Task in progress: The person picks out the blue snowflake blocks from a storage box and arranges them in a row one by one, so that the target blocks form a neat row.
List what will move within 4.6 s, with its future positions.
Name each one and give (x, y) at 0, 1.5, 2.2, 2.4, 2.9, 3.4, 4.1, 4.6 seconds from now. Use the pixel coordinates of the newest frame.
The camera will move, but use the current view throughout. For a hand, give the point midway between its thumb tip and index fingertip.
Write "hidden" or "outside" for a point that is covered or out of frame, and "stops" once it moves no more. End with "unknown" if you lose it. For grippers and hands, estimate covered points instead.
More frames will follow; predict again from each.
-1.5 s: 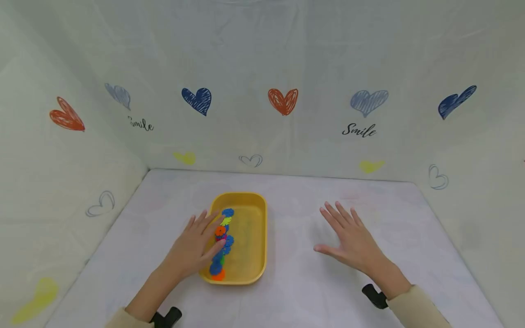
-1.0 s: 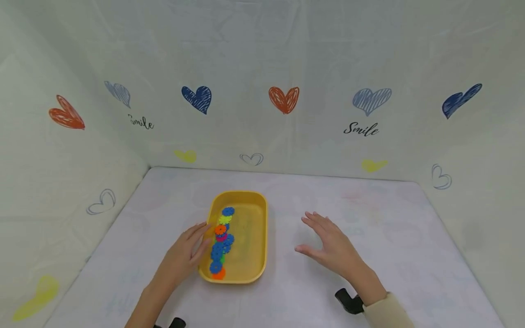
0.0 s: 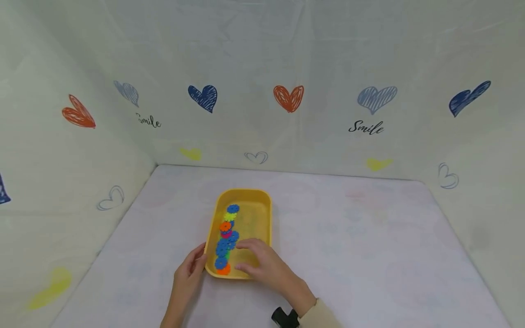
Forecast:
blue snowflake block: (221, 263) (221, 263) (221, 262) (221, 262) (225, 257) (231, 243) (283, 231) (299, 229)
right hand: (232, 260) (216, 265) (217, 264) (217, 264) (220, 262) (228, 247) (283, 231) (299, 230)

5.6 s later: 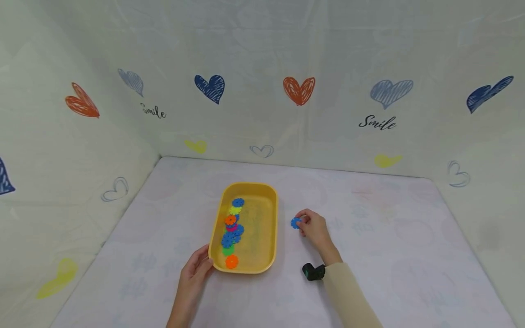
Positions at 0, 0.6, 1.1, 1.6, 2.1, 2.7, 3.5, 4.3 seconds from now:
right hand: (295, 222) (292, 223) (293, 221) (297, 219) (280, 226) (240, 243) (225, 245) (223, 242)

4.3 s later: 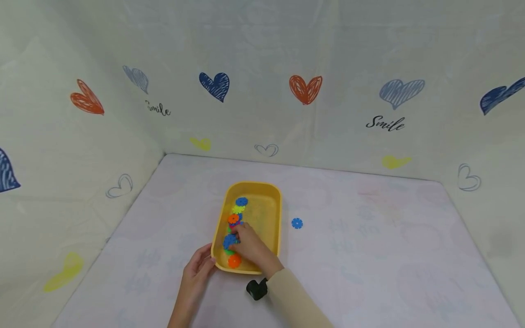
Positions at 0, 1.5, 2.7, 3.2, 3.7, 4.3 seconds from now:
blue snowflake block: hidden hidden (237, 237) (248, 231) (276, 225) (300, 225)
right hand: (226, 242) (224, 248) (233, 242) (248, 232) (276, 226) (302, 227)

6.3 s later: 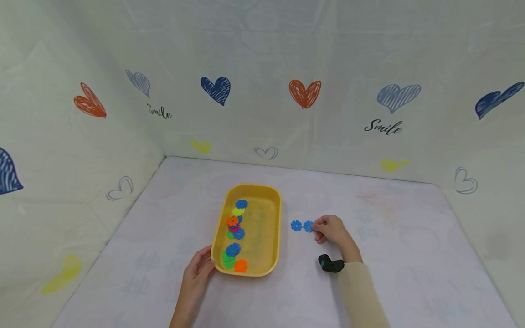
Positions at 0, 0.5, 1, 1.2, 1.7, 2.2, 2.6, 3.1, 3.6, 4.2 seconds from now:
right hand: (312, 229) (313, 229) (312, 228) (312, 228) (312, 228) (312, 228) (314, 224) (308, 220) (279, 231) (244, 244)

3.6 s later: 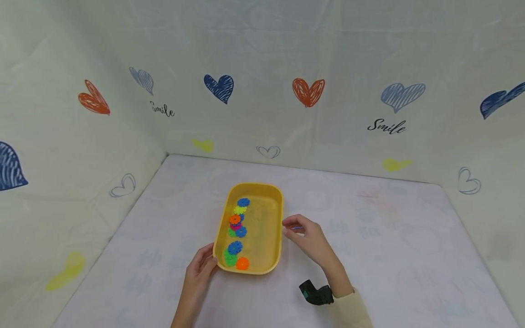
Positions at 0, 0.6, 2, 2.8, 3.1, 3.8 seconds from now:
blue snowflake block: (235, 248) (235, 248) (236, 249) (237, 247) (239, 244) (245, 233)
right hand: (281, 230) (246, 242) (229, 250) (230, 251) (234, 247) (241, 236)

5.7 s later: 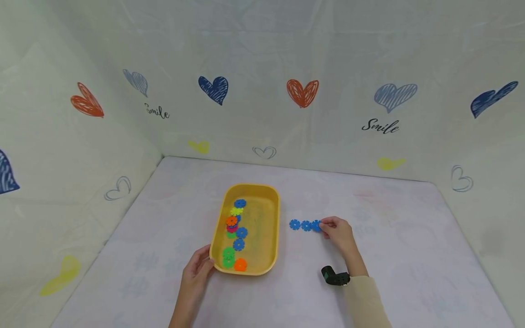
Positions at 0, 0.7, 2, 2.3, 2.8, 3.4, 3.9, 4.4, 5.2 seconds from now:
right hand: (321, 226) (322, 227) (320, 225) (320, 226) (320, 226) (322, 222) (305, 210) (268, 208) (231, 234)

